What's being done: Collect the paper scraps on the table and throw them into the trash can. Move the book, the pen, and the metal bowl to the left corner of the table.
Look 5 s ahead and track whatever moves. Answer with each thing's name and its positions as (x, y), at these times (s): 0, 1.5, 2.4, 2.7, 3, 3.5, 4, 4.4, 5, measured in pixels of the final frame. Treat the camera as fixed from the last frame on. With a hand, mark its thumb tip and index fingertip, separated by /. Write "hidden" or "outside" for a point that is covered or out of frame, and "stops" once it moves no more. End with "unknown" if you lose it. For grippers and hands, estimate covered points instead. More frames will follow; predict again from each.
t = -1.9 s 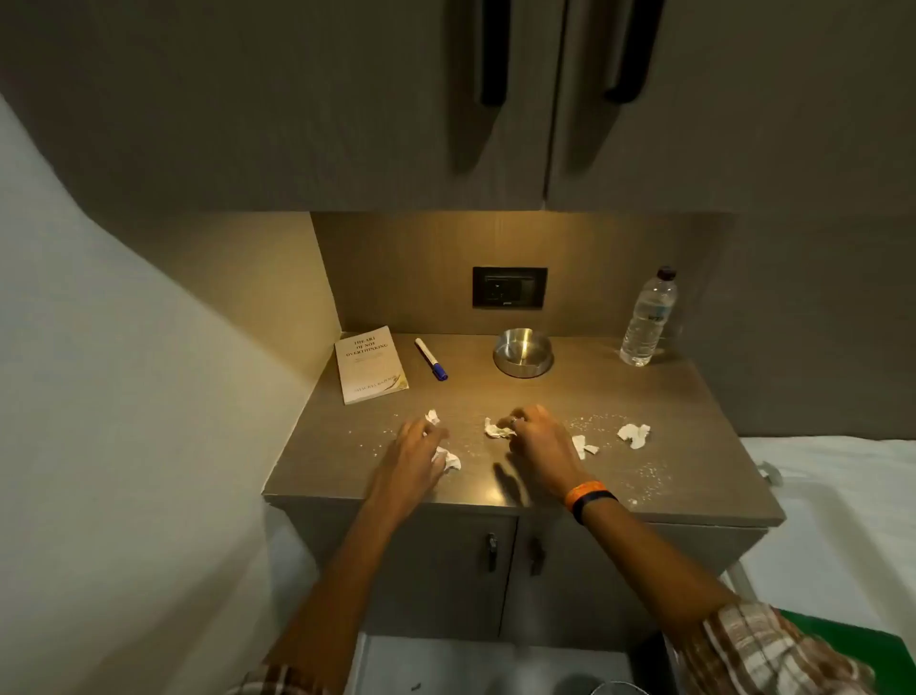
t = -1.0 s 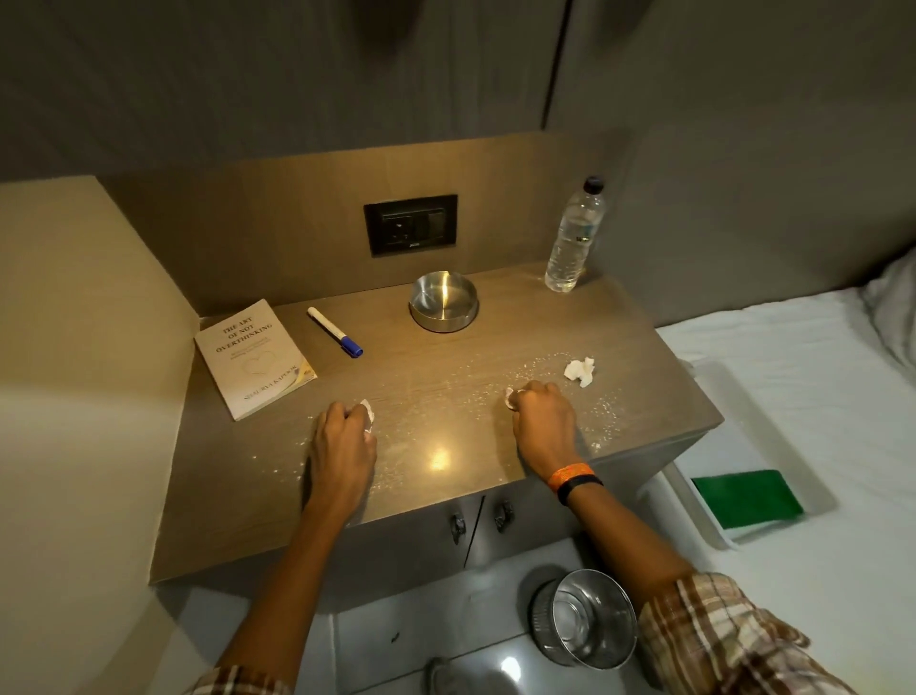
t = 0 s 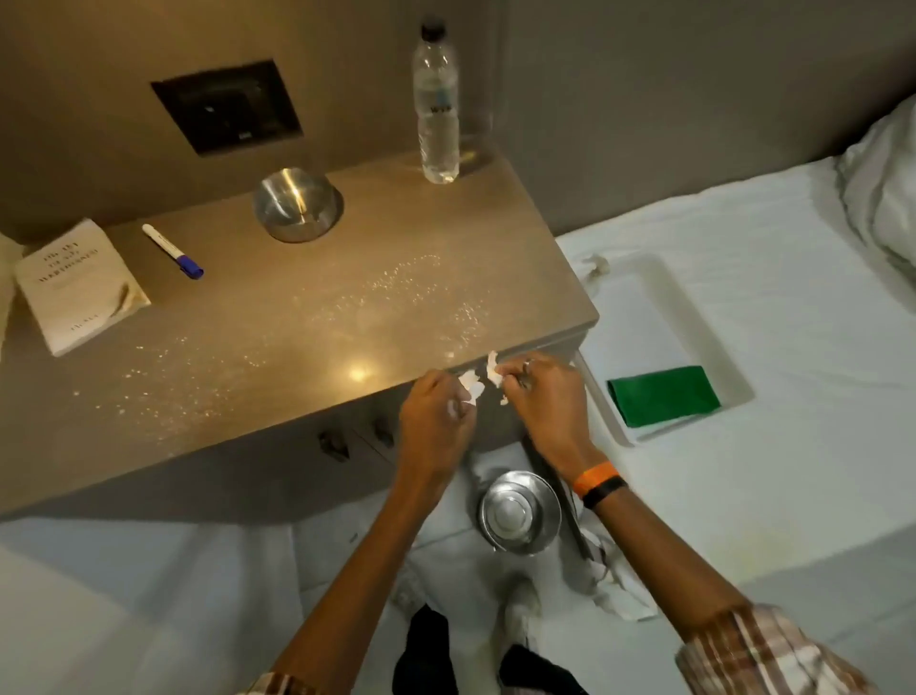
white paperback book: (80, 285) (80, 285) (72, 284) (58, 281) (38, 285) (51, 302) stops
white marker pen with blue cap: (173, 251) (173, 251) (173, 251) (173, 251) (173, 251) (171, 238) (141, 252) (27, 287) (0, 271)
round metal bowl: (296, 205) (296, 205) (296, 205) (296, 205) (296, 205) (297, 206) (206, 235) (83, 265) (61, 254)
left hand: (464, 414)/(466, 412) (457, 448)/(423, 399) (79, 349)/(72, 320) (48, 359)/(39, 321) (68, 342)/(52, 305) (195, 276)/(194, 275) (111, 277)/(114, 270) (30, 320)/(31, 310) (45, 330)/(21, 300)
right hand: (518, 387)/(508, 390) (460, 443)/(472, 374) (114, 316)/(111, 298) (76, 329)/(84, 317) (70, 323)/(81, 303) (284, 249)/(313, 241) (191, 279)/(219, 271) (78, 292)/(105, 292) (74, 283)/(83, 284)

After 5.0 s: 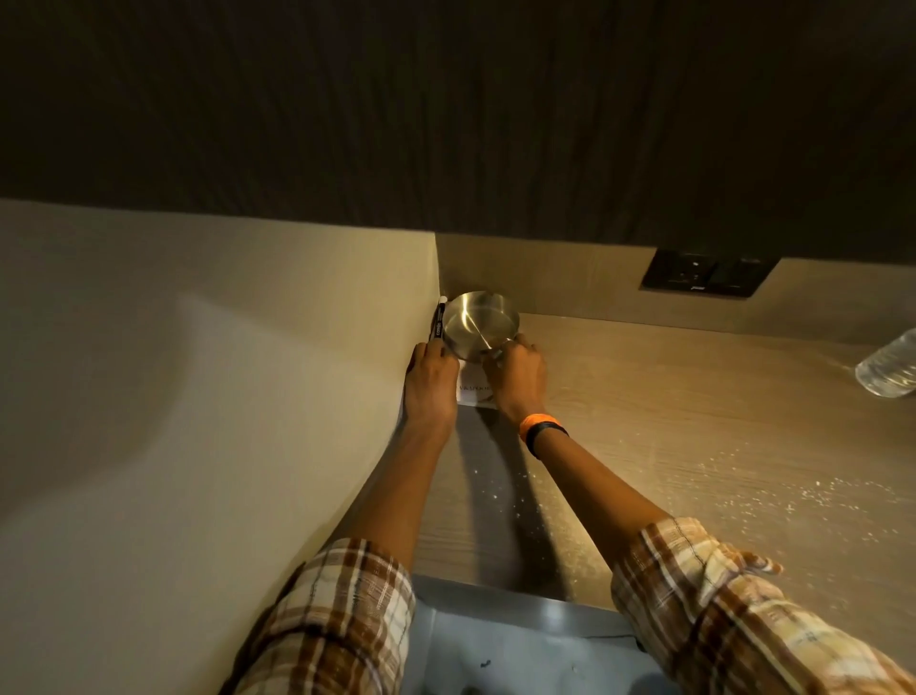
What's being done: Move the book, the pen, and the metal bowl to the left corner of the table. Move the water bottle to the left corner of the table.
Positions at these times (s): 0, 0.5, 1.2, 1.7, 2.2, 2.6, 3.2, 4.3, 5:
clear water bottle with black cap: (890, 365) (890, 365) (890, 365) outside (904, 320) (659, 309) (551, 297) stops
left hand: (449, 387)/(445, 355) (582, 401)/(556, 343) outside/(901, 322) outside outside/(899, 313) (688, 332)/(647, 306) (580, 315)/(539, 280) (634, 423)/(611, 368) outside
right hand: (493, 358)/(493, 359) (592, 393)/(629, 343) (887, 462)/outside (870, 453)/(886, 424) (815, 447)/(824, 403) (662, 449)/(675, 395) (596, 420)/(618, 376) (626, 430)/(653, 383) outside

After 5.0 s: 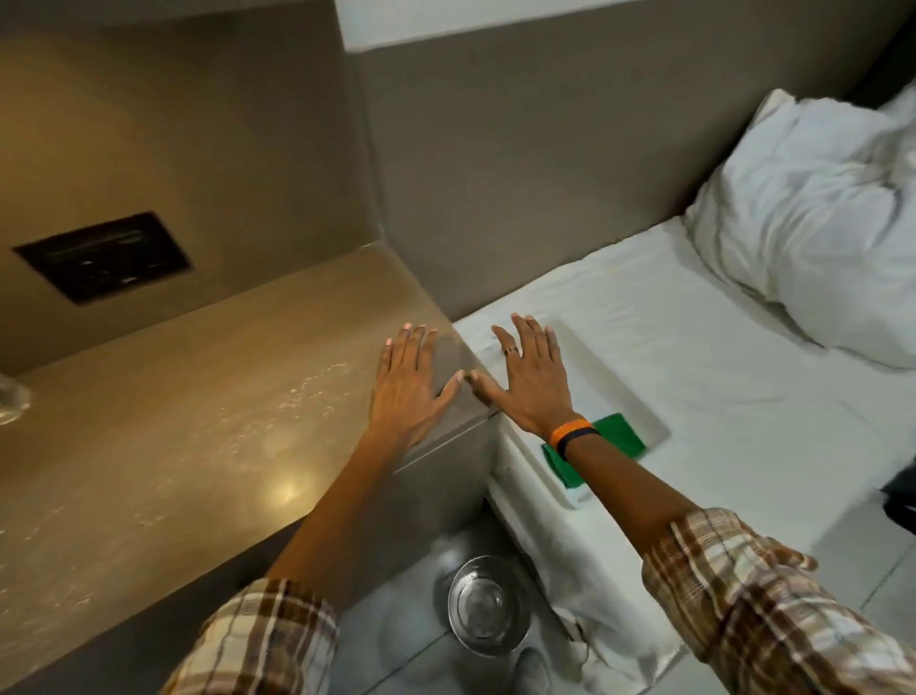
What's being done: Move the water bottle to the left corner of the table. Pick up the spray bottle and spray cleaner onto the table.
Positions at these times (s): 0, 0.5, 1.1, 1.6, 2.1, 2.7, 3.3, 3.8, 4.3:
clear spray bottle: hidden hidden (494, 306) (240, 433) (85, 671) (254, 508) (337, 435) (487, 456) (545, 383)
left hand: (462, 368)/(430, 328) (474, 345)/(434, 312) (460, 355)/(428, 317) (89, 483)/(40, 449) outside outside (183, 435)/(164, 408) (283, 392)/(261, 367) (422, 326)/(401, 305)
right hand: (477, 368)/(502, 326) (502, 338)/(512, 316) (480, 266)/(476, 266) (176, 341)/(168, 345) outside (162, 393)/(153, 369) (283, 324)/(268, 298) (424, 349)/(409, 338) (508, 296)/(515, 290)

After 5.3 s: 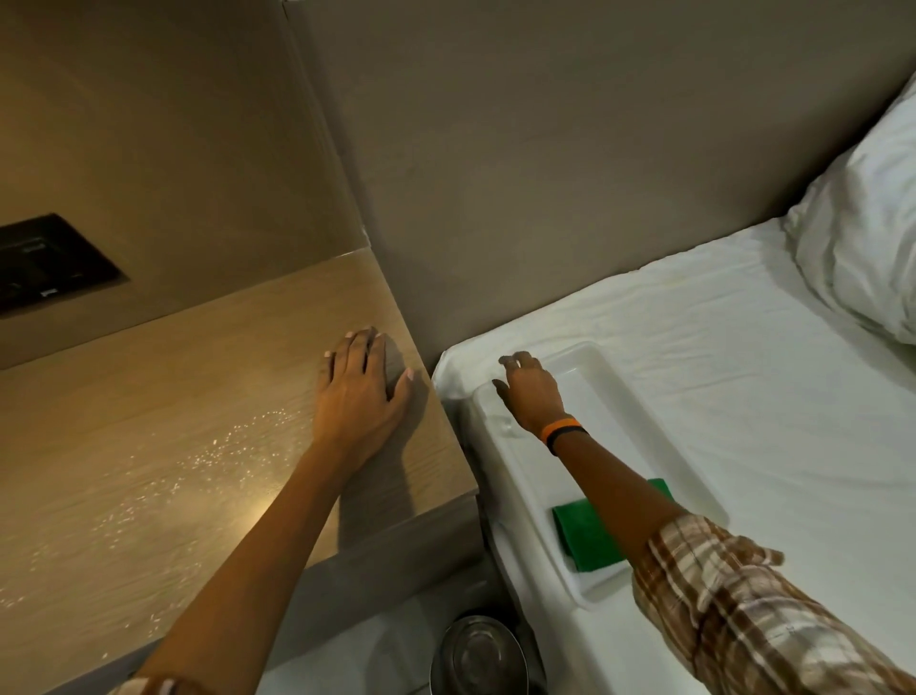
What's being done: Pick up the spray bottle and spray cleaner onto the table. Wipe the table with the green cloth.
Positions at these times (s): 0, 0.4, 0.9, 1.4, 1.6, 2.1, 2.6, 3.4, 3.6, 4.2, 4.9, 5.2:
green cloth: (595, 530) (595, 530) (617, 526) (600, 450) (440, 449) (347, 457) (299, 320) (183, 471) (195, 465) (108, 462) (48, 573) (32, 571)
left hand: (406, 368)/(378, 333) (608, 464)/(588, 415) (583, 520)/(579, 508) (509, 424)/(540, 405) (345, 428)/(355, 405) (174, 413)/(165, 385) (141, 391)/(131, 355) (138, 385)/(139, 360) (218, 441)/(222, 396) (119, 425)/(73, 415) (71, 528)/(62, 473) outside
right hand: (499, 381)/(507, 360) (602, 470)/(618, 444) (648, 511)/(660, 497) (624, 457)/(613, 428) (472, 431)/(486, 409) (303, 425)/(384, 385) (264, 311)/(279, 265) (137, 449)/(182, 389) (281, 421)/(313, 376) (253, 448)/(305, 388) (199, 467)/(240, 412) outside/(14, 505)

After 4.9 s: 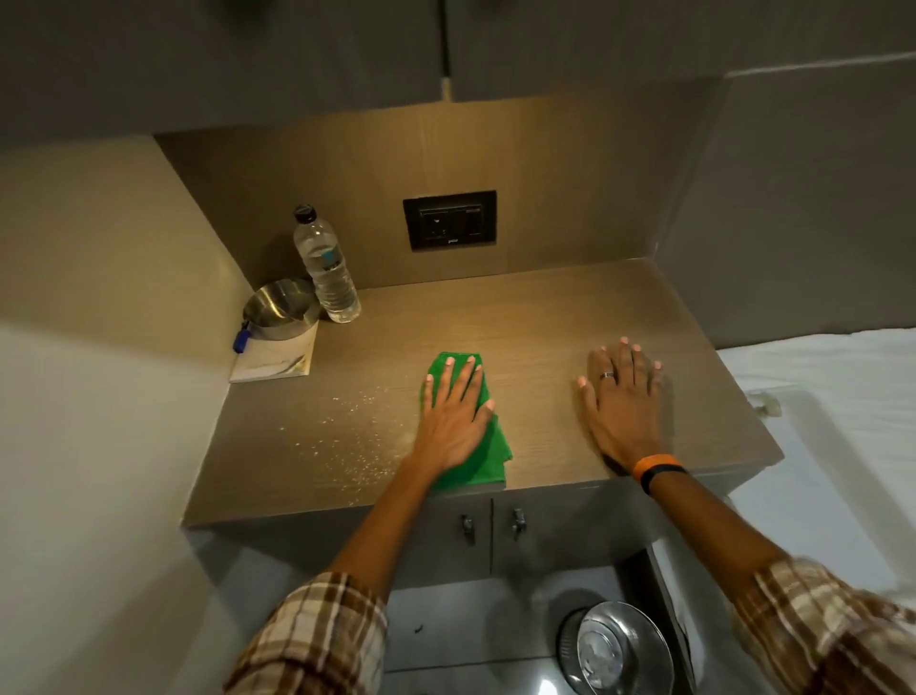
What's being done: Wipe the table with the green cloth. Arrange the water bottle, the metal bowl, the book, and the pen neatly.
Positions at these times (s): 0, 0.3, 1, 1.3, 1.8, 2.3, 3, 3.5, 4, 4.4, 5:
green cloth: (465, 421) (459, 417) (441, 422) (294, 434) (295, 475) (346, 502) (753, 500) (850, 548) (815, 549) stops
left hand: (486, 397)/(471, 361) (316, 417)/(304, 386) (262, 429)/(249, 400) (233, 417)/(227, 392) (244, 468)/(237, 469) (320, 500)/(300, 486) (713, 496)/(723, 476) (817, 554)/(811, 526) (830, 539)/(813, 492) (902, 442)/(885, 372) (475, 406)/(433, 355)
right hand: (576, 381)/(596, 353) (418, 410)/(438, 373) (395, 431)/(420, 388) (250, 467)/(264, 419) (285, 499)/(253, 485) (363, 483)/(371, 450) (808, 485)/(815, 459) (905, 547)/(876, 525) (832, 529)/(865, 502) (852, 428)/(884, 375) (501, 396)/(526, 340)

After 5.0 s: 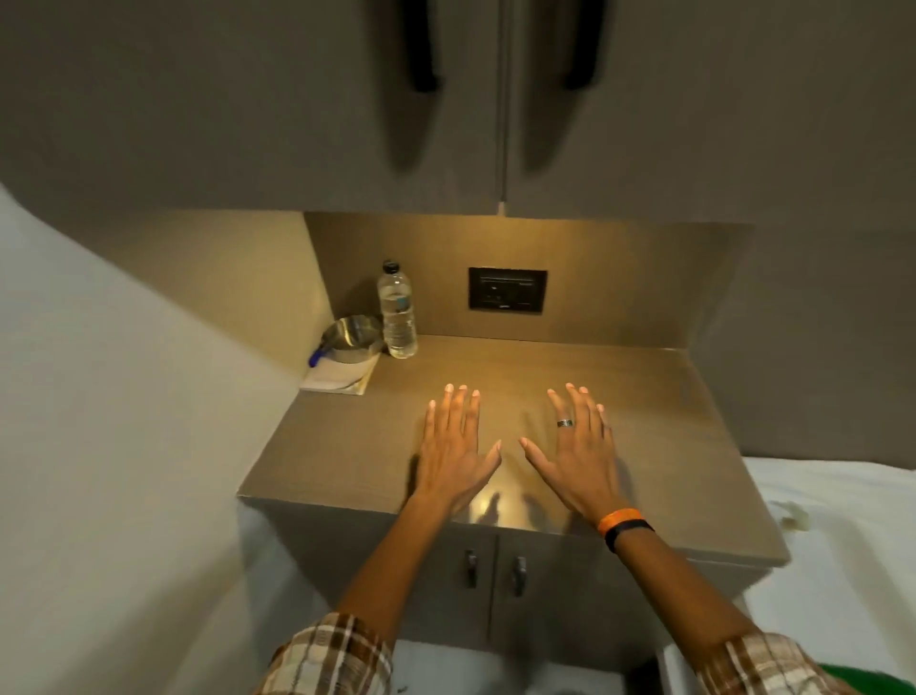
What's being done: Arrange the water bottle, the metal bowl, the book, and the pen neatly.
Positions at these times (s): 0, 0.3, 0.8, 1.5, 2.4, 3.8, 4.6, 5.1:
round metal bowl: (352, 338) (352, 338) (352, 338) (352, 338) (352, 338) (460, 354) (502, 356) (502, 356)
clear water bottle with black cap: (396, 311) (396, 311) (402, 315) (560, 331) (635, 317) (614, 328) stops
left hand: (494, 441)/(467, 392) (398, 411)/(378, 369) (411, 410)/(397, 374) (535, 434)/(514, 393) (560, 427)/(535, 388) (415, 432)/(399, 394) (448, 443)/(435, 398) unknown
right hand: (518, 438)/(549, 395) (419, 404)/(445, 370) (377, 327)/(414, 311) (536, 337)/(577, 338) (607, 357)/(633, 349) (446, 380)/(463, 387) (407, 370)/(434, 340) (304, 366)/(314, 352)

